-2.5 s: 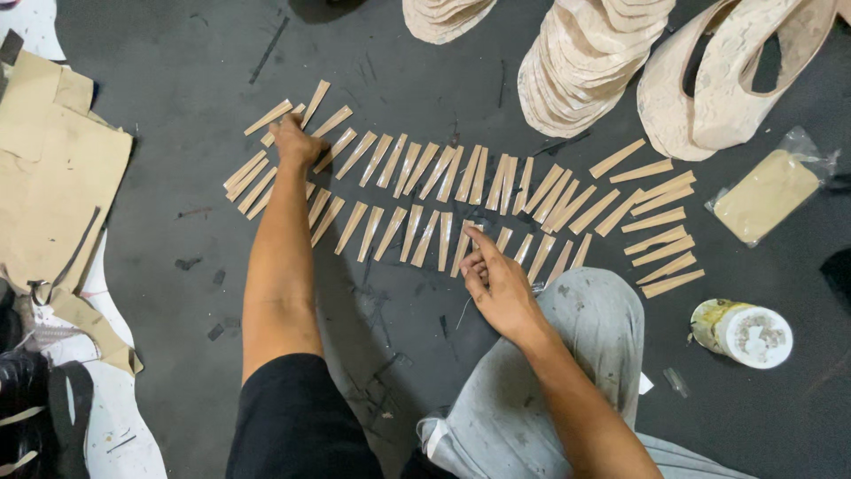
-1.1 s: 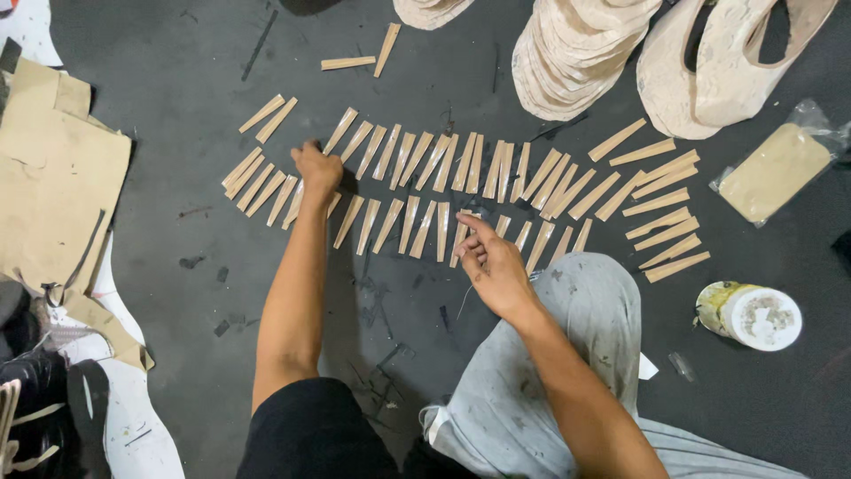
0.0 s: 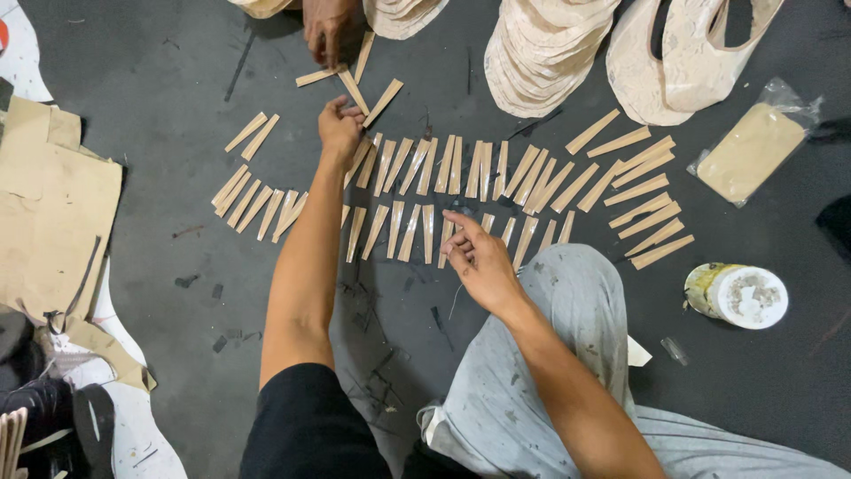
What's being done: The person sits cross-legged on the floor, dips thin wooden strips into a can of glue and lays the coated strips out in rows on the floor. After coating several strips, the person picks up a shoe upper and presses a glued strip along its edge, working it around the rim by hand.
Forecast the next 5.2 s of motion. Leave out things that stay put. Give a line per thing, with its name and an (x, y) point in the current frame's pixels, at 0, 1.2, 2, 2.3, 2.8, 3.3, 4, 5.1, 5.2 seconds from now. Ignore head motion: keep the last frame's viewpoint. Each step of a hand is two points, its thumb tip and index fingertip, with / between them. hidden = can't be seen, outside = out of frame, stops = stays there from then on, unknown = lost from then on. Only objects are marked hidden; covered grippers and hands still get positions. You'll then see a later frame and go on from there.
thin tan strip: (383, 102) (418, 78) stops
thin tan strip: (356, 161) (367, 148) (386, 145) (396, 136) (413, 110) (413, 110) (449, 65) stops
thin tan strip: (370, 160) (370, 160) (397, 141) (406, 137) (422, 123) (425, 117) (450, 87) stops
thin tan strip: (384, 166) (384, 166) (392, 161) (399, 154) (403, 152) (433, 119) (459, 87) stops
thin tan strip: (398, 165) (398, 165) (398, 165) (407, 157) (412, 153) (439, 119) (466, 95) stops
thin tan strip: (414, 166) (414, 166) (414, 166) (414, 166) (414, 166) (428, 149) (432, 151) (456, 142) (453, 144)
thin tan strip: (427, 166) (427, 166) (427, 166) (427, 166) (427, 166) (427, 166) (427, 166) (445, 151) (445, 151)
left hand: (357, 110)/(347, 83) (357, 111)/(345, 99) (379, 170)/(370, 148) (387, 161)/(378, 136) (370, 151)/(364, 133) (399, 138)/(393, 122) (417, 91)/(406, 63) (419, 160)/(418, 140) (432, 182)/(431, 165)
right hand: (453, 250)/(447, 214) (458, 246)/(451, 211) (457, 245)/(452, 210) (457, 246)/(451, 210) (456, 244)/(453, 208) (461, 244)/(456, 208) (459, 243)/(455, 208) (469, 233)/(465, 198) (483, 224)/(487, 189)

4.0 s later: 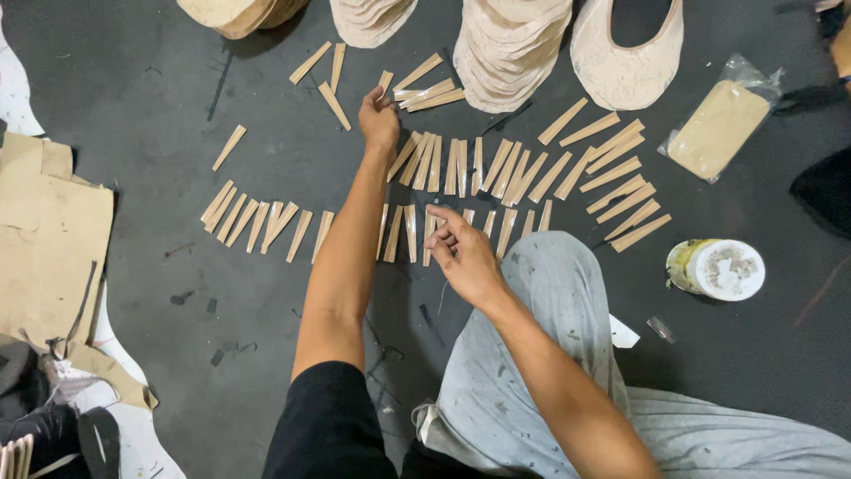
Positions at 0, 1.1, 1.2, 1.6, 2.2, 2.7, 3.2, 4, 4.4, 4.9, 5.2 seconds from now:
thin tan strip: (403, 156) (408, 151) (406, 152) (405, 126) stops
thin tan strip: (415, 158) (417, 154) (417, 155) (421, 127) stops
left hand: (389, 99)/(376, 73) (397, 165)/(394, 146) (412, 186)/(409, 169) (423, 193)/(386, 181) (404, 158)/(366, 141) (412, 165)/(381, 146) (445, 181)/(431, 158) (776, 370)/(787, 308) (763, 275)/(762, 238) (747, 276)/(746, 241) (781, 361)/(796, 322)
right hand: (437, 242)/(430, 209) (445, 231)/(439, 198) (458, 222)/(459, 187) (481, 213)/(489, 177) (480, 215)/(485, 179) (482, 211)/(486, 178) (489, 206)/(501, 170) outside (737, 387)/(750, 316) (744, 408)/(738, 320) outside

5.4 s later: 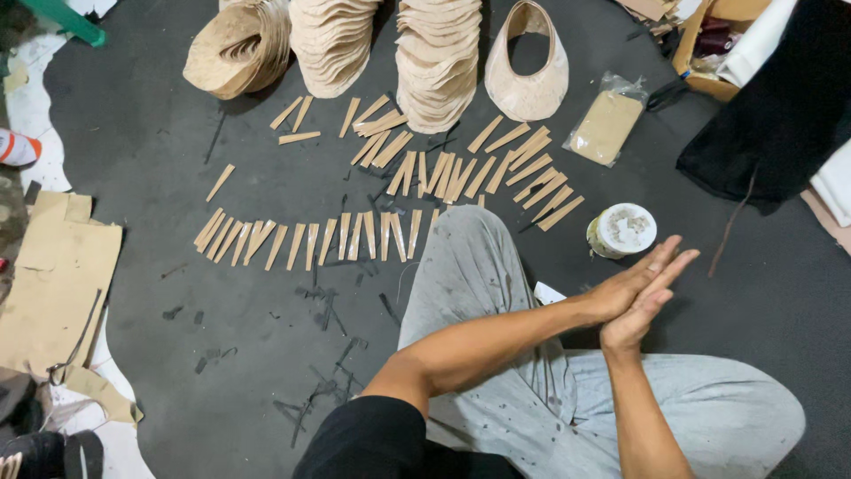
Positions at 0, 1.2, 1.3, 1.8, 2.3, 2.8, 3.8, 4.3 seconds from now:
thin tan strip: (219, 182) (219, 182) (219, 182) (238, 180) (251, 182) (274, 150) (334, 112) (337, 114)
left hand: (662, 270)/(677, 247) (239, 188)/(229, 179) (234, 180)/(222, 172) (235, 180)/(231, 179) (256, 181)/(231, 172) (279, 156)/(265, 143) (331, 123)/(327, 118) (331, 125)/(329, 123)
right hand: (675, 297)/(696, 255) (449, 261)/(470, 213) (431, 249)/(447, 205) (440, 244)/(453, 205) (441, 245)/(458, 206) stops

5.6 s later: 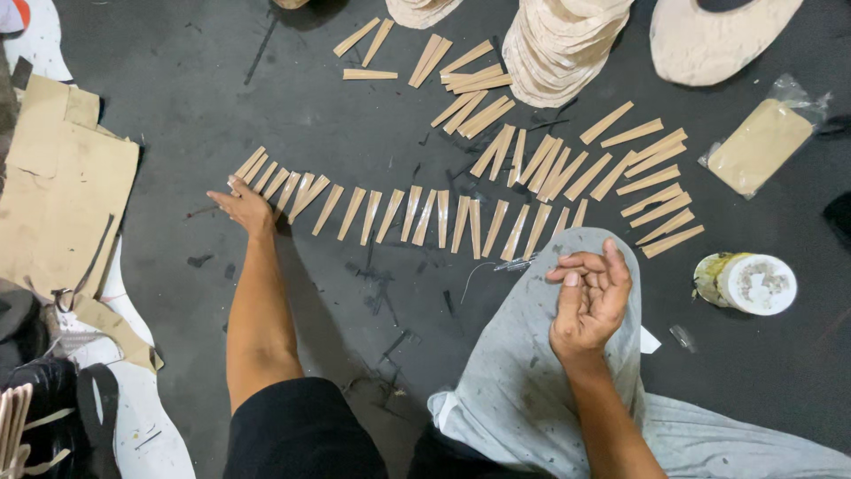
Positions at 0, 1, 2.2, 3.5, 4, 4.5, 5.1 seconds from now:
thin tan strip: (246, 166) (350, 111) (397, 84) stops
thin tan strip: (253, 172) (354, 117) (398, 93) stops
thin tan strip: (265, 178) (353, 128) (392, 107) stops
thin tan strip: (274, 185) (275, 186) (275, 186) (281, 157) (291, 147) (346, 106) (346, 110)
thin tan strip: (310, 197) (363, 166) (386, 153) stops
left hand: (230, 168)/(195, 183) (349, 119)/(315, 103) (325, 142)/(285, 127) (291, 173)/(277, 172) (292, 164)/(286, 163) (341, 115)/(335, 111) (311, 204)/(285, 194)

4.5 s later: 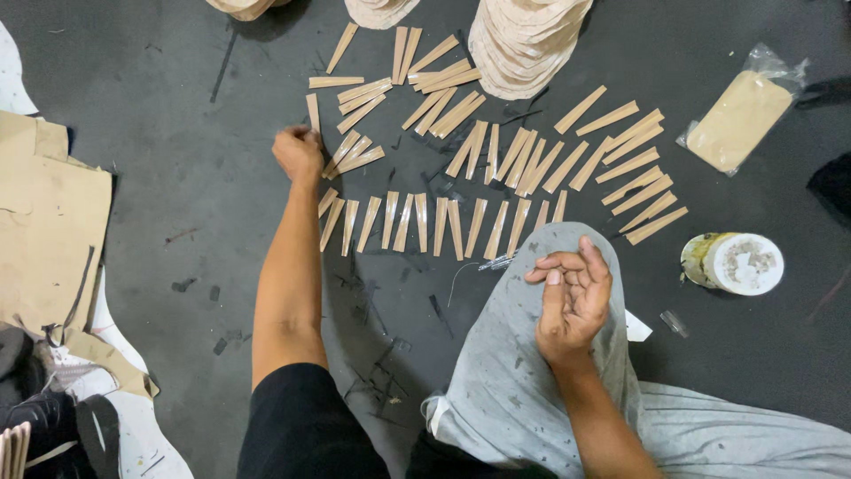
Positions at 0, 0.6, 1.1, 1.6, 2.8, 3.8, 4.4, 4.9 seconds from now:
thin tan strip: (324, 204) (324, 204) (342, 187) (341, 191) hidden hidden hidden hidden
thin tan strip: (331, 224) (331, 224) (353, 194) (358, 192) hidden hidden hidden hidden
left hand: (311, 124)/(304, 121) (288, 219)/(261, 211) (349, 196)/(306, 193) (380, 214)/(335, 216) (827, 329)/(839, 285) (801, 365)/(814, 358) (740, 368)/(772, 347) (733, 373)/(756, 361)
right hand: (554, 273)/(584, 239) (556, 273)/(585, 238) (559, 274)/(589, 239) (561, 275)/(590, 241) (832, 421)/outside outside outside (842, 310)/(848, 290)

